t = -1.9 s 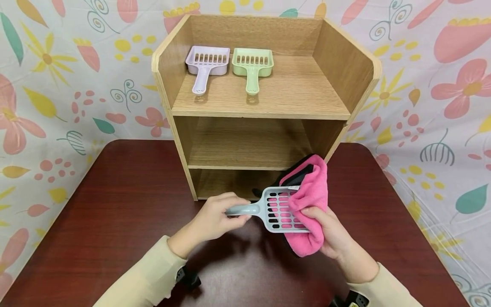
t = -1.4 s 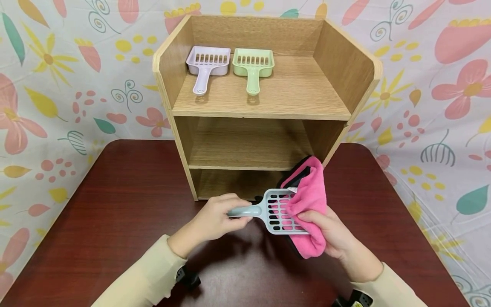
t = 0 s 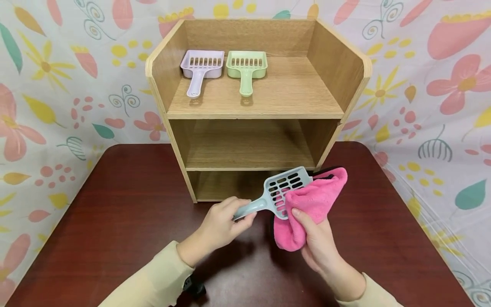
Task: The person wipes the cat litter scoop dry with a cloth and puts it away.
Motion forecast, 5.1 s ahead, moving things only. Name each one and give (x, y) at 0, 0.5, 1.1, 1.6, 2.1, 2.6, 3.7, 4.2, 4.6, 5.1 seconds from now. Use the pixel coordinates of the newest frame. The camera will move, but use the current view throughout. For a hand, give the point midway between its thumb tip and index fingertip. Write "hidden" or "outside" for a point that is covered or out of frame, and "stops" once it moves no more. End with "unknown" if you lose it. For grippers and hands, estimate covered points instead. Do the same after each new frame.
light blue litter scoop: (278, 194) (285, 199) (283, 206) (274, 213) (276, 226) (280, 232) (274, 226) (273, 209) (274, 197) (284, 196)
pink cloth with black trim: (310, 206) (308, 212) (318, 209) (316, 207) (312, 202) (296, 202) (304, 200) (324, 200) (311, 209) (306, 210)
left hand: (259, 208) (272, 215) (267, 216) (257, 215) (258, 220) (261, 225) (255, 218) (251, 209) (255, 204) (270, 213)
right hand: (301, 201) (304, 203) (311, 204) (307, 208) (308, 212) (299, 214) (305, 210) (314, 205) (304, 205) (302, 198)

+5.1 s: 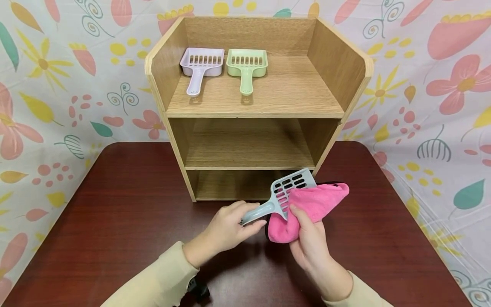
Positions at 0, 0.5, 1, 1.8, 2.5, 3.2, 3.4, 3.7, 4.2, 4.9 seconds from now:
light blue litter scoop: (284, 195) (284, 199) (281, 198) (277, 172) (286, 122) (288, 99) (290, 94) (293, 93) (302, 92) (302, 80)
pink cloth with black trim: (305, 210) (319, 204) (325, 201) (336, 206) (335, 211) stops
left hand: (269, 212) (267, 211) (261, 207) (246, 183) (253, 141) (275, 116) (278, 111) (284, 114) (307, 122) (319, 110)
right hand: (302, 198) (312, 194) (318, 195) (335, 203) (336, 209) stops

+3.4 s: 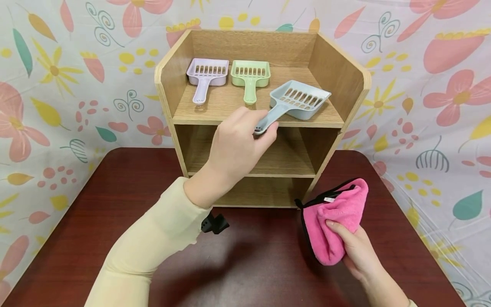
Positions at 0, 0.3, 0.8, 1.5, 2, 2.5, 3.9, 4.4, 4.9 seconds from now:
light blue litter scoop: (292, 104) (295, 103) (303, 103) (303, 91) (300, 87) (294, 82) (287, 76) stops
pink cloth with black trim: (335, 219) (335, 219) (334, 219) (333, 220) (333, 222) (334, 223) hidden hidden (330, 235)
left hand: (280, 120) (286, 123) (308, 130) (319, 120) (316, 113) (310, 105) (299, 102) (297, 121) (272, 152)

